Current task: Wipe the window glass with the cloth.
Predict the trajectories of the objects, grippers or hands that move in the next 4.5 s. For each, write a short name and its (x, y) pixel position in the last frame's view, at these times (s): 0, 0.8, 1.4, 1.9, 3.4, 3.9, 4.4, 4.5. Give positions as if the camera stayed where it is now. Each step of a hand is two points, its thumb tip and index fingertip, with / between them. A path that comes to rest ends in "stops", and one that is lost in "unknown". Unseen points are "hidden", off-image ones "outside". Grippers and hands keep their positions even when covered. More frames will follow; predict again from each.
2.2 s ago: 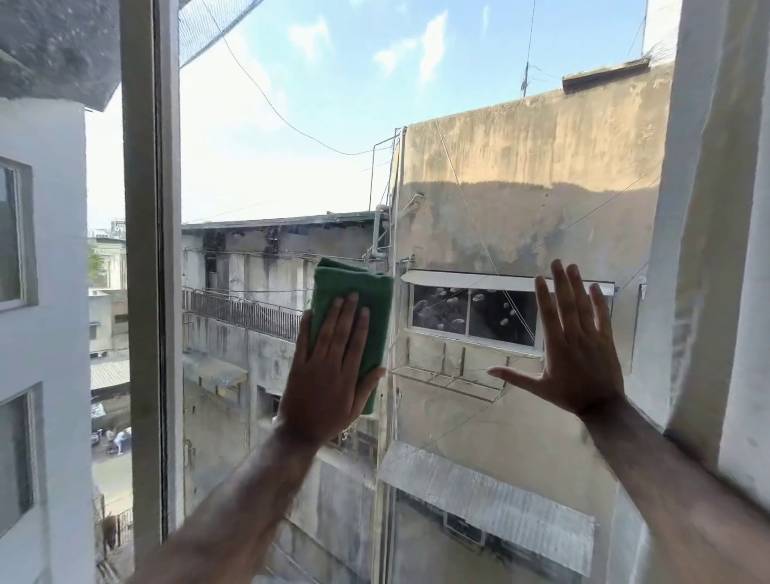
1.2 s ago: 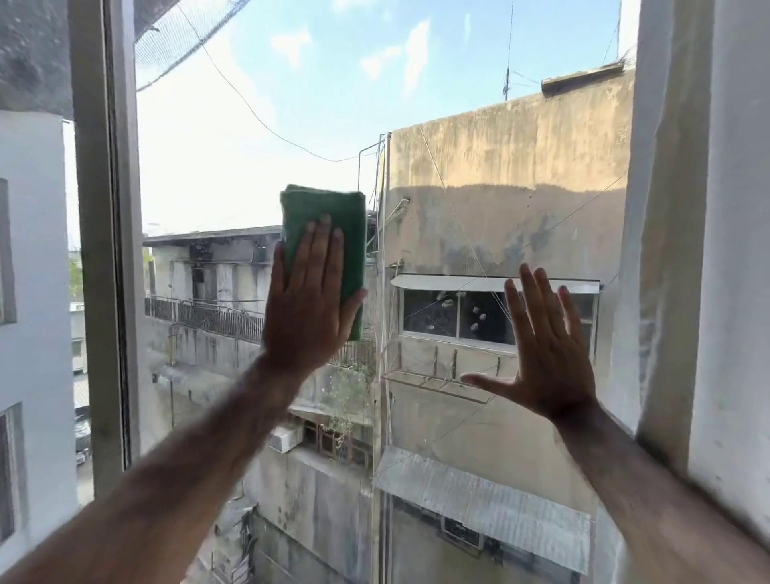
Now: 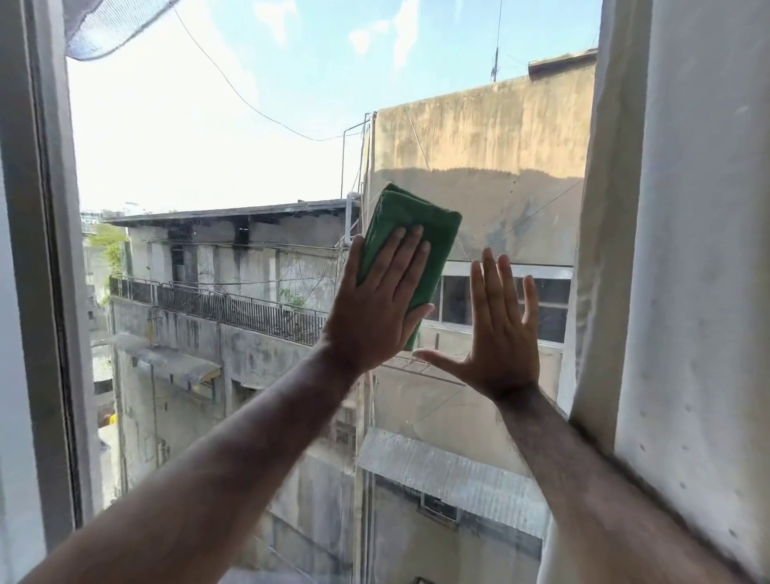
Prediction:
folded green cloth: (402, 265) (387, 220) (185, 232) (331, 280) (321, 201) (281, 314) (281, 315) (283, 321)
left hand: (430, 297)/(415, 241) (432, 235)/(389, 193) (227, 228)/(169, 200) (358, 312)/(342, 258) (366, 218)/(331, 173) (322, 328)/(293, 282) (287, 280)/(262, 220) (287, 286)/(268, 243)

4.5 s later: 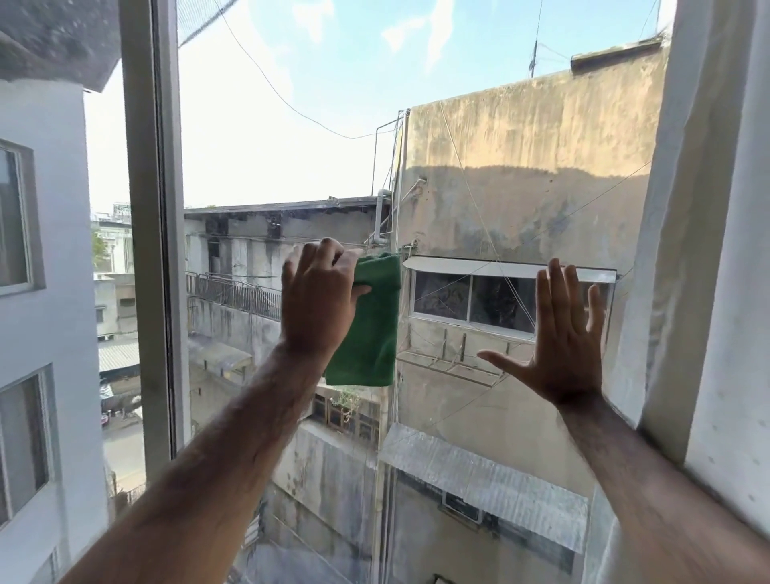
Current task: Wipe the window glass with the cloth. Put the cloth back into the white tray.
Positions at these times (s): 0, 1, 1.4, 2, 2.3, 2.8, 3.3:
folded green cloth: (362, 319) (337, 382) (311, 557) outside outside outside outside
left hand: (363, 287)/(348, 247) (291, 351)/(279, 359) (257, 543)/(259, 553) outside outside outside outside
right hand: (480, 346)/(551, 272) (391, 386)/(387, 378) (362, 538)/(370, 543) outside outside outside outside

